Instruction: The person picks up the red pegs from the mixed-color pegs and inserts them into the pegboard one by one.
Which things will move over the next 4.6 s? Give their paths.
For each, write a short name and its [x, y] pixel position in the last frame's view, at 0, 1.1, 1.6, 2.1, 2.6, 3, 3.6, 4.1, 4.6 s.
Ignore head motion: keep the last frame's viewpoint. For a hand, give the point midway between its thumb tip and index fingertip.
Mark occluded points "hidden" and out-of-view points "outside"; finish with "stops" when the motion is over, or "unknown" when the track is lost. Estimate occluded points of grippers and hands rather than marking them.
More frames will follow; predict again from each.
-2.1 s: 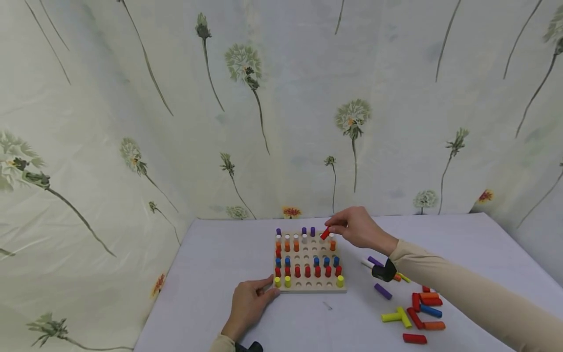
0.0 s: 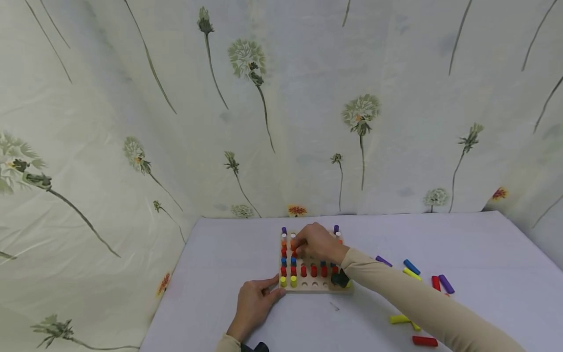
right hand: [305, 247] [300, 251] [306, 249] [348, 246] [406, 263] [436, 272] [430, 276] stops

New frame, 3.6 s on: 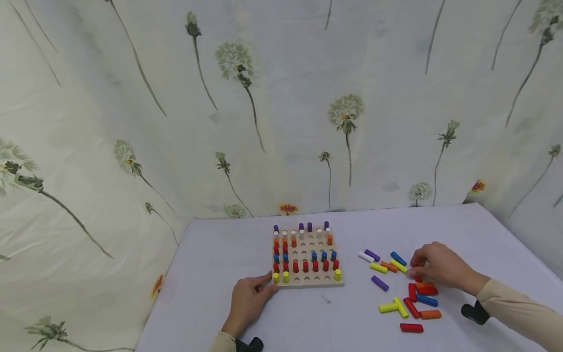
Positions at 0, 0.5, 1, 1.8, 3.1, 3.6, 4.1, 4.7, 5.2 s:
red peg: [419, 277] [415, 277] [418, 277] [391, 255] [312, 239] [297, 249] stops
right hand: [416, 267] [411, 268] [413, 266] [397, 247] [324, 233] [307, 242] [305, 244] [301, 246] [300, 247]

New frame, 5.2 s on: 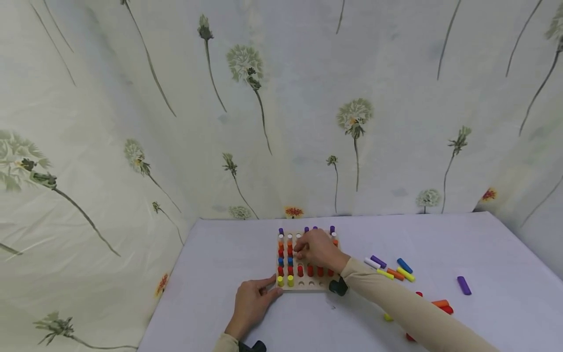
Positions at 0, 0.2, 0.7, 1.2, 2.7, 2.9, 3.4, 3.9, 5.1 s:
red peg: [420, 294] [420, 294] [420, 294] [420, 294] [419, 298] [419, 298] [415, 293] [394, 274] [322, 240]
right hand: [305, 250] [305, 251] [338, 250] [394, 271] [421, 294] [422, 294] [422, 284] [401, 269] [332, 236]

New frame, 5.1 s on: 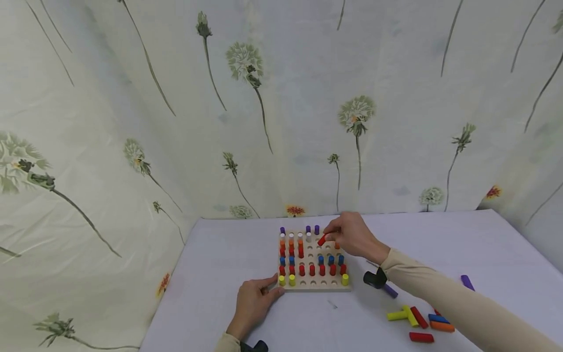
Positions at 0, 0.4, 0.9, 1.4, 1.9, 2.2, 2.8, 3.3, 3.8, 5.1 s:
red peg: [323, 240] [315, 247] [312, 251] stops
right hand: [334, 235] [324, 241] [322, 243] [319, 247] [317, 249] [317, 250] [329, 248] [374, 261] [419, 301] [422, 306]

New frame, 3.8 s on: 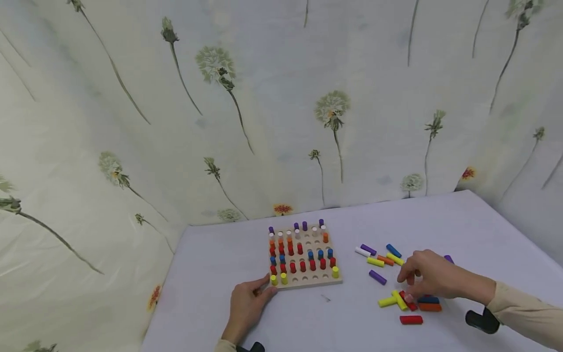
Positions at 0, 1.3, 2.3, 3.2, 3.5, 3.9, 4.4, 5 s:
red peg: [408, 301] [411, 303] [346, 245] [313, 246] stops
right hand: [405, 286] [408, 290] [355, 238] [322, 240] [319, 242] [315, 244] [315, 244] [324, 238]

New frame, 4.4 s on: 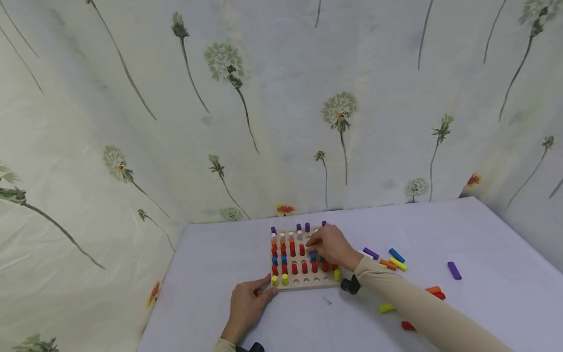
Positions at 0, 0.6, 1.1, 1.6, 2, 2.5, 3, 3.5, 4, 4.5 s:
red peg: hidden hidden [434, 298] [434, 298] [436, 296] [435, 291] [436, 290] [426, 273] [380, 265] [352, 245]
orange peg: [433, 289] [433, 289] [433, 289] [433, 289] [433, 289] [421, 278] [415, 271] stops
right hand: [316, 246] [327, 240] [383, 252] [437, 279] [442, 293] [440, 291] [438, 289] [431, 272] [393, 259] [365, 238]

